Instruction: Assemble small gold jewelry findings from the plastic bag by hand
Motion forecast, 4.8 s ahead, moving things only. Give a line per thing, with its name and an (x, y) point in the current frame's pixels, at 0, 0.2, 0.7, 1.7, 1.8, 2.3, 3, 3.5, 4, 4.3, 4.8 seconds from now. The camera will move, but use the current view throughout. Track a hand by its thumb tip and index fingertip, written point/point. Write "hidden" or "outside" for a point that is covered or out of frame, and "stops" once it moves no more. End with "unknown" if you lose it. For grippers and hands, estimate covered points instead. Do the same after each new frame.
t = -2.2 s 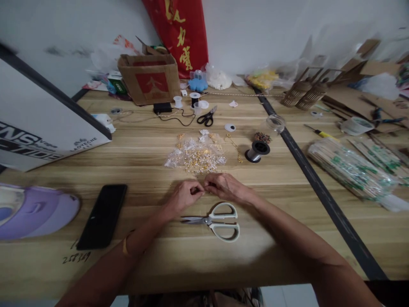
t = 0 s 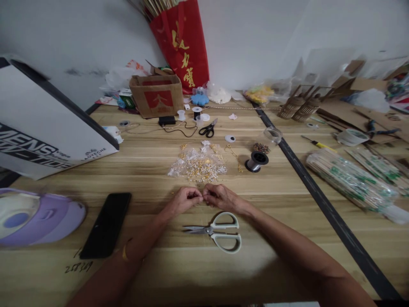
right hand: (205, 198)/(205, 199) (204, 198)/(206, 199) (205, 198)/(206, 200) (208, 200)/(207, 203) (208, 200)/(208, 203) (209, 199)/(209, 202) (211, 198)/(208, 201) (210, 198)/(208, 201) (209, 197)/(206, 201) (210, 195)/(206, 197) (208, 192)/(210, 193)

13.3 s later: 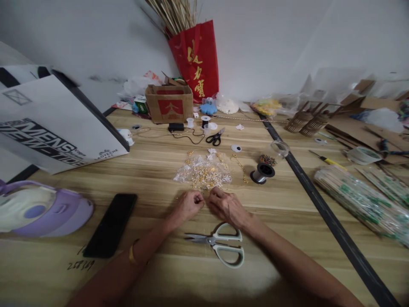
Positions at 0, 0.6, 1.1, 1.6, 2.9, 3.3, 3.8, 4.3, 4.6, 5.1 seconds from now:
left hand: (200, 202)/(202, 205) (202, 205)/(205, 207) (204, 205)/(207, 207) (205, 205)/(207, 207) stops

